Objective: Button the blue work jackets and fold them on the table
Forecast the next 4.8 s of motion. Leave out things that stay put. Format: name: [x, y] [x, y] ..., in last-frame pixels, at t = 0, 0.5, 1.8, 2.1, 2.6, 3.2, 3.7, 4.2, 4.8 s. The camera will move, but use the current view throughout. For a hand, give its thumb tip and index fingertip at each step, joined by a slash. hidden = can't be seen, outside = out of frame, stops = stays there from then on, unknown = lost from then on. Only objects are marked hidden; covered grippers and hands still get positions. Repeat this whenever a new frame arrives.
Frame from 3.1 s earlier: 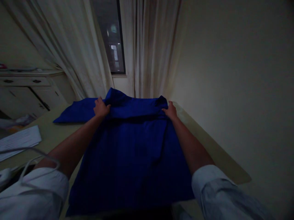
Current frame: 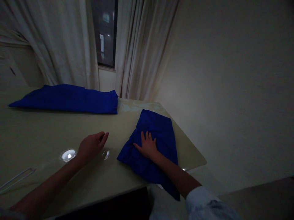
plain blue work jacket: [154, 149] [162, 118] [167, 119] stops
blue jacket with neon stripes: [68, 100] [68, 100] [56, 97] [67, 117] [111, 141] [119, 125] [112, 176] [118, 157] [118, 141]
left hand: [109, 134]/[104, 143] [110, 141]/[106, 147] [100, 130]/[101, 128] [59, 126]/[58, 123] [78, 123]/[75, 126] [84, 113]/[86, 110] [44, 162]/[58, 158] unknown
right hand: [132, 143]/[142, 132] [153, 119]/[154, 113] [106, 107]/[110, 104] [135, 122]/[137, 119] [146, 132]/[149, 128] [156, 118]/[154, 117] [181, 152]/[173, 154] [147, 126]/[152, 123] [134, 119]/[136, 113]

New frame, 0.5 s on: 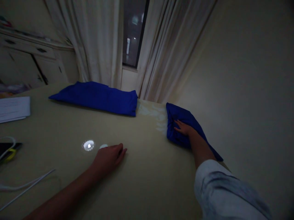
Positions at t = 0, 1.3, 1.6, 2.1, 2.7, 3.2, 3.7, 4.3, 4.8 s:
plain blue work jacket: [186, 130] [193, 131] stops
blue jacket with neon stripes: [99, 98] [80, 95] [86, 124] [129, 161] [142, 142] outside [132, 176] [137, 165] [133, 183]
left hand: [125, 149]/[120, 154] [116, 135]/[118, 131] [79, 125]/[79, 121] [97, 123]/[94, 125] [103, 114]/[106, 110] [56, 168]/[73, 161] unknown
right hand: [174, 128]/[175, 121] [126, 109]/[129, 106] [157, 133]/[158, 129] [168, 147]/[171, 142] [181, 130]/[178, 128] [221, 192]/[205, 189] [168, 137]/[173, 134] [154, 127]/[156, 120] [187, 184]/[182, 182]

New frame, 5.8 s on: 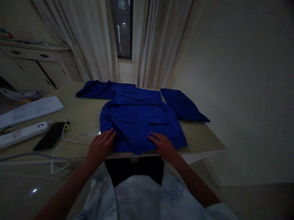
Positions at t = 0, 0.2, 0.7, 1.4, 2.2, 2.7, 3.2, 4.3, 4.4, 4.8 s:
blue jacket with neon stripes: [139, 120] [140, 120] [140, 129] [141, 131] [142, 131] [139, 130] [138, 128] [142, 127] [142, 128] [140, 125]
left hand: [111, 141]/[117, 134] [108, 140]/[113, 136] [115, 145]/[118, 145] [137, 125]/[137, 127] [108, 82]/[109, 82] [117, 92]/[116, 93] unknown
right hand: [157, 146]/[148, 136] [159, 147]/[148, 138] [144, 116]/[143, 113] [194, 108]/[201, 107] [180, 106]/[178, 105] [193, 111]/[194, 112] [190, 111]/[191, 111] [136, 144]/[137, 132] [141, 147]/[139, 135] [151, 139]/[149, 131]

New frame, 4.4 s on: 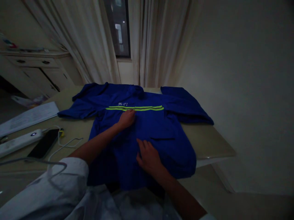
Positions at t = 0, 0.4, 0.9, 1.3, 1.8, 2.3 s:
left hand: [134, 114]/[137, 111] [133, 150]/[137, 145] [142, 146]/[142, 142] [138, 144]/[141, 146] stops
right hand: [136, 154]/[134, 140] [146, 145]/[146, 135] [147, 144]/[147, 142] [145, 144]/[144, 143] stops

